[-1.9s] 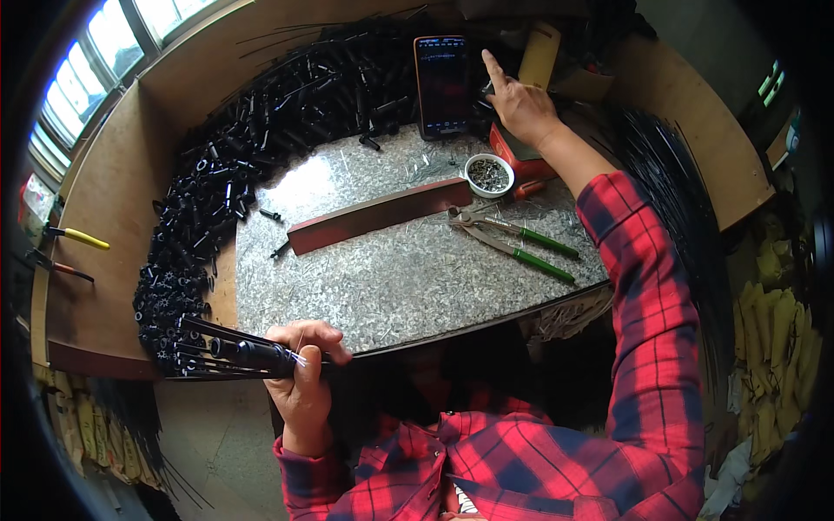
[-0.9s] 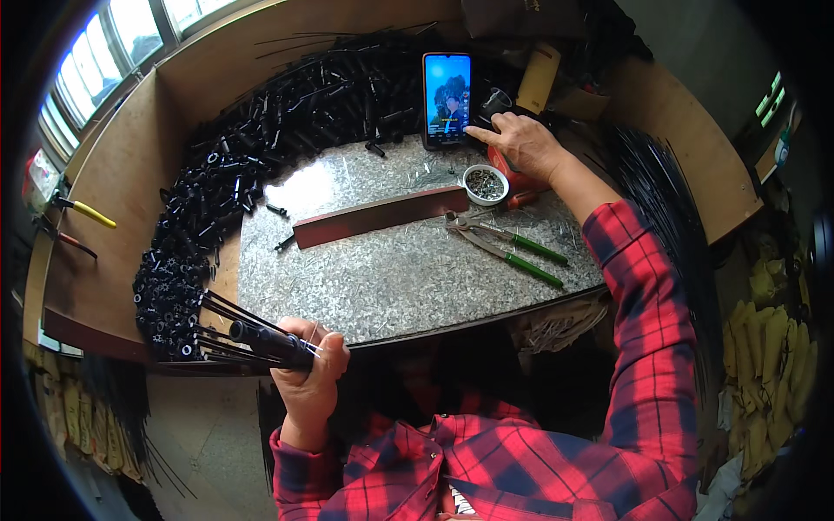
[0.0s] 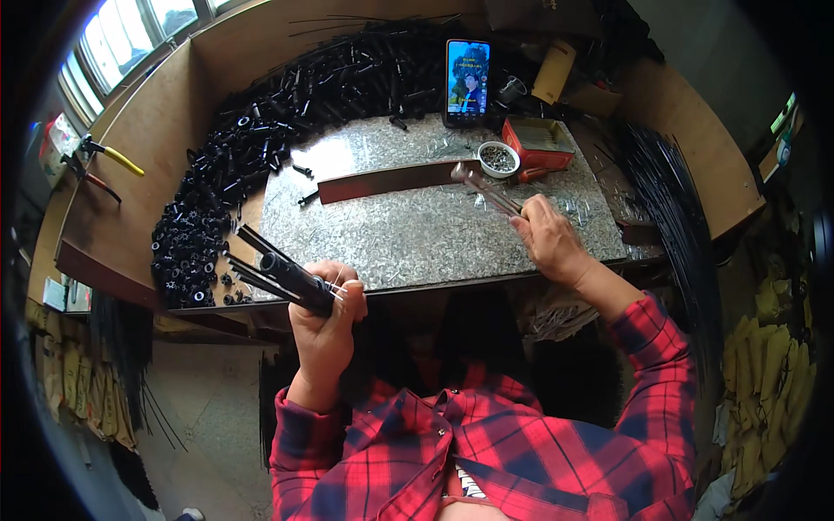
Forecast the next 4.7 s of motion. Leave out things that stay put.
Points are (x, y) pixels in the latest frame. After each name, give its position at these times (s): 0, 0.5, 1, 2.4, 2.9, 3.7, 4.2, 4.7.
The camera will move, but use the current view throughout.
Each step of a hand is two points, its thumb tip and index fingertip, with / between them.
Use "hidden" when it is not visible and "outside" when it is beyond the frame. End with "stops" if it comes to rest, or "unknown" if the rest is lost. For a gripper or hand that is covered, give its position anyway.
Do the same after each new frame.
green-handled pincers: (506, 204) (448, 248) (412, 259) (429, 315) (423, 302) (426, 291) (434, 281) (438, 300)
black umbrella rib assembly: (294, 281) (310, 288) (316, 292) (315, 286) (325, 279) (327, 276) (344, 279) (337, 272)
left hand: (356, 281)/(341, 277) (385, 311)/(340, 275) (388, 317)/(340, 269) (367, 330)/(366, 290) (382, 322)/(360, 261) (390, 320)/(361, 263) (401, 328)/(369, 274) (364, 292)/(355, 269)
right hand: (510, 227)/(527, 217) (484, 251)/(489, 232) (450, 260)/(459, 241) (458, 325)/(462, 326) (458, 311)/(451, 325) (452, 321)/(451, 286) (483, 311)/(464, 240) (466, 329)/(458, 297)

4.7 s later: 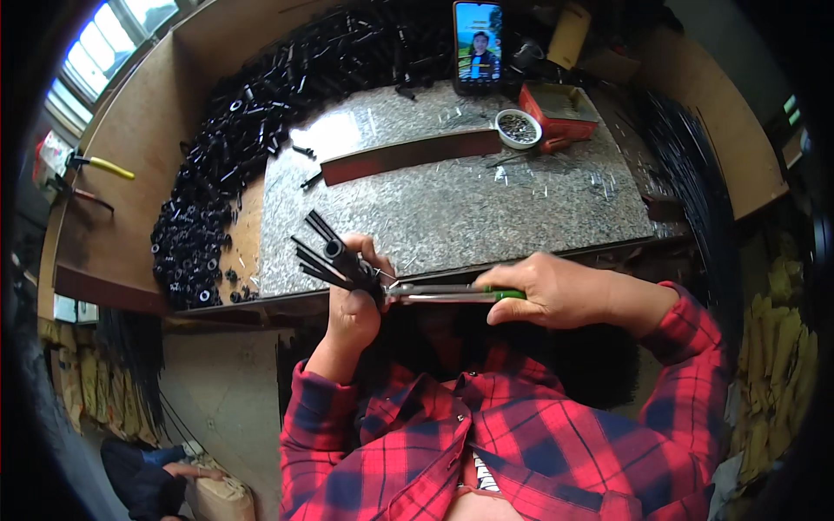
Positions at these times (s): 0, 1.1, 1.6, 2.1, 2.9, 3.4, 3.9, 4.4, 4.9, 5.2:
green-handled pincers: (463, 293) (460, 242) (437, 275) (461, 319) (486, 341) (494, 326) (481, 294) (464, 299) (470, 256) (524, 107)
black umbrella rib assembly: (347, 264) (332, 273) (315, 278) (335, 317) (377, 315) (381, 302) (392, 291) (360, 285) (346, 288) (334, 292)
left hand: (379, 287)/(367, 258) (401, 308)/(363, 268) (386, 274)/(351, 269) (385, 370)/(372, 297) (428, 353)/(424, 304) (431, 348)/(425, 294) (445, 329)/(423, 282) (411, 329)/(406, 280) (412, 313)/(383, 260) (402, 305)/(369, 259)
right hand: (492, 321)/(482, 282) (499, 229)/(519, 216) (460, 298)/(488, 273) (494, 353)/(495, 309) (520, 353)/(524, 366) (526, 325)/(528, 353) (530, 300)/(491, 272) (487, 322)/(481, 294) (497, 263)/(499, 235) (535, 140)/(541, 137)

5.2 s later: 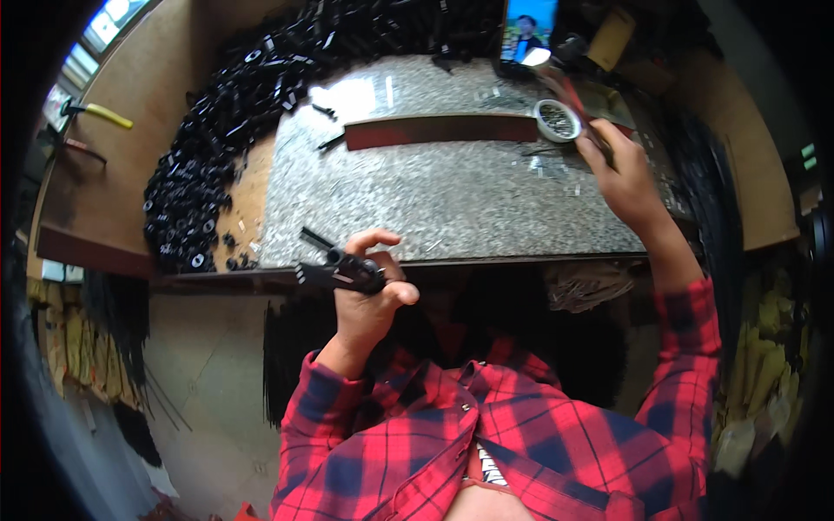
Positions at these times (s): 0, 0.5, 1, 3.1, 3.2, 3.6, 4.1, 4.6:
green-handled pincers: (573, 102) (522, 107) (534, 92) (451, 253) (448, 251) (441, 244) (437, 265) (441, 274)
black umbrella rib assembly: (349, 271) (352, 293) (361, 286) (366, 299) (367, 299) (362, 297) (354, 296) (351, 290)
left hand: (424, 293)/(391, 238) (434, 321)/(392, 246) (440, 311)/(397, 239) (418, 342)/(384, 226) (419, 342)/(385, 226) (422, 337)/(384, 225) (410, 338)/(375, 224) (413, 322)/(371, 221)
right hand: (580, 138)/(584, 135) (553, 124)/(553, 122) (550, 112)/(554, 109) (412, 300)/(413, 295) (411, 298)/(412, 293) (408, 295)/(408, 292) (401, 303)/(400, 293) (399, 302)/(403, 291)

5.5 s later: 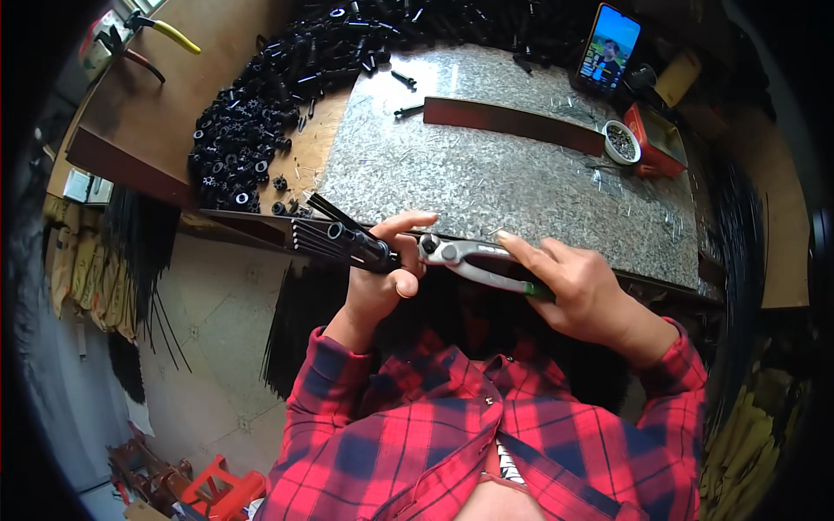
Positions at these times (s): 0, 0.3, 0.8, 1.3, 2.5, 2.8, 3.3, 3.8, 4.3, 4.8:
green-handled pincers: (495, 266) (494, 272) (504, 270) (512, 277) (578, 209) stops
black umbrella rib assembly: (358, 246) (376, 248) (389, 252) (384, 250) (296, 273) (428, 307) (636, 312) (525, 259) (549, 213) (535, 192)
left hand: (410, 295)/(431, 213) (434, 305)/(453, 233) (456, 305)/(462, 237) (453, 309)/(458, 235) (161, 225)/(211, 253) (186, 214)/(236, 233) (495, 332)/(490, 335) (565, 268)/(521, 144) (570, 213)/(571, 196) (545, 127)/(546, 102)
right hand: (524, 291)/(506, 233) (534, 282)/(507, 238) (550, 276)/(514, 234) (553, 287)/(520, 240) (509, 337)/(523, 322) (507, 374)/(497, 292) (703, 348)/(685, 335) (476, 325)/(500, 318) (534, 270)/(519, 232) (529, 183)/(521, 173)

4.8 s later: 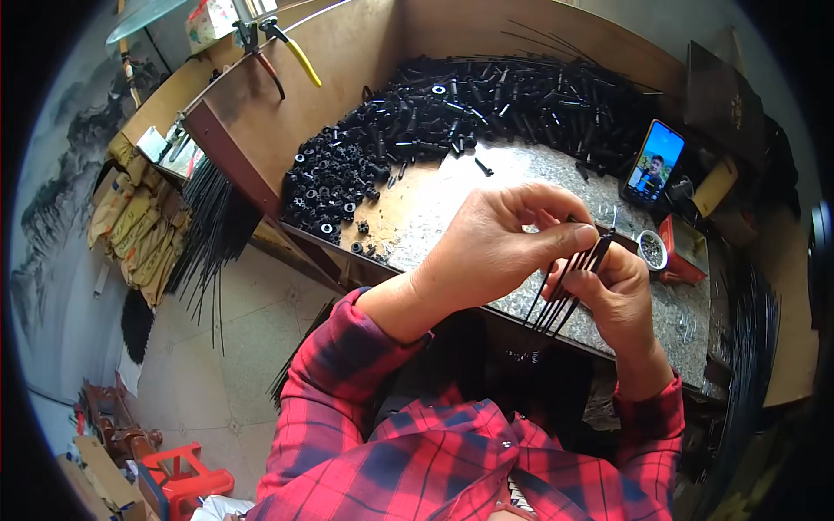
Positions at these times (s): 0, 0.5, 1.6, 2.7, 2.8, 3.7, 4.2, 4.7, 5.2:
black umbrella rib assembly: (571, 284) (574, 279) (538, 271) (526, 285) (526, 282) (523, 275) (526, 272) (521, 269) (515, 276)
black plastic notched cap: hidden hidden (513, 203) (526, 203) (526, 202) (517, 218) (512, 213) (502, 209) (511, 227)
left hand: (585, 240)/(590, 223) (401, 211)/(395, 200) (500, 218)/(510, 178) (536, 225)/(534, 186) (533, 221)/(533, 188) (503, 225)/(518, 195) (489, 220)/(503, 189) (485, 222)/(491, 187) (483, 238)/(500, 207)
right hand: (569, 277)/(564, 269) (587, 248)/(583, 252) (535, 268)/(534, 263) (545, 250)/(532, 229) (543, 249)/(530, 230) (524, 265)/(504, 269) (524, 261)/(504, 274) (515, 258)/(500, 278) (516, 263)/(490, 278)

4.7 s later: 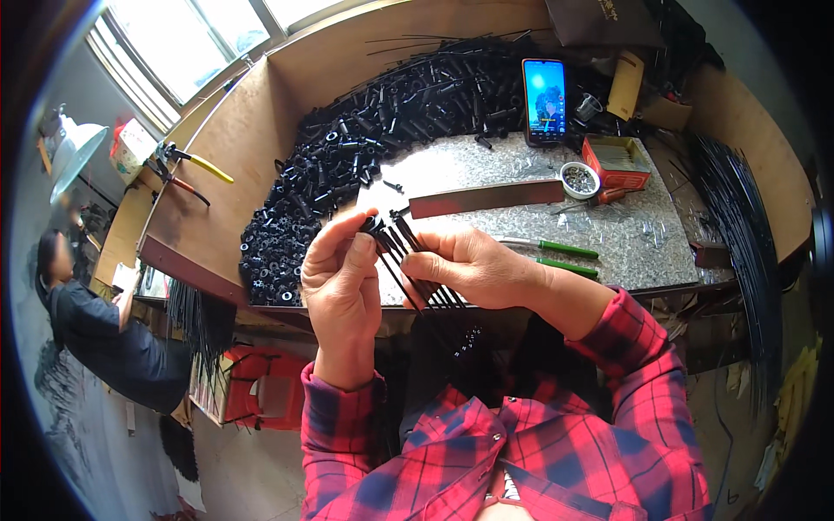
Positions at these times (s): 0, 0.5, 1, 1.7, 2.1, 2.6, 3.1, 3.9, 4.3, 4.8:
green-handled pincers: (540, 253) (540, 253) (540, 253) (540, 253) (540, 253) (540, 253) (532, 251) (523, 253) (509, 269) (512, 316)
black umbrella rib assembly: (414, 264) (406, 274) (417, 281) (431, 275) (435, 279) (428, 282) (428, 292) (435, 305) (442, 306) (445, 320)
black plastic notched cap: (371, 225) (376, 238) (390, 244) (409, 255) (422, 271) (420, 274) (424, 284) (430, 300) (437, 303) (441, 317)
left hand: (362, 242)/(353, 213) (359, 257)/(357, 228) (375, 258)/(387, 221) (424, 265)/(409, 240) (435, 285)/(433, 262) (443, 265)/(425, 255) (443, 277)/(426, 257) (470, 301)/(438, 282) (484, 302)/(445, 274) (489, 333)/(464, 303)
right hand: (405, 258)/(407, 280) (405, 263)/(396, 284) (419, 269)/(408, 289) (435, 290)/(444, 280) (440, 295)/(455, 288) (446, 296)/(461, 287) (536, 274)/(553, 255) (547, 256)/(557, 241) (537, 267)/(543, 250) (537, 335)/(551, 317)

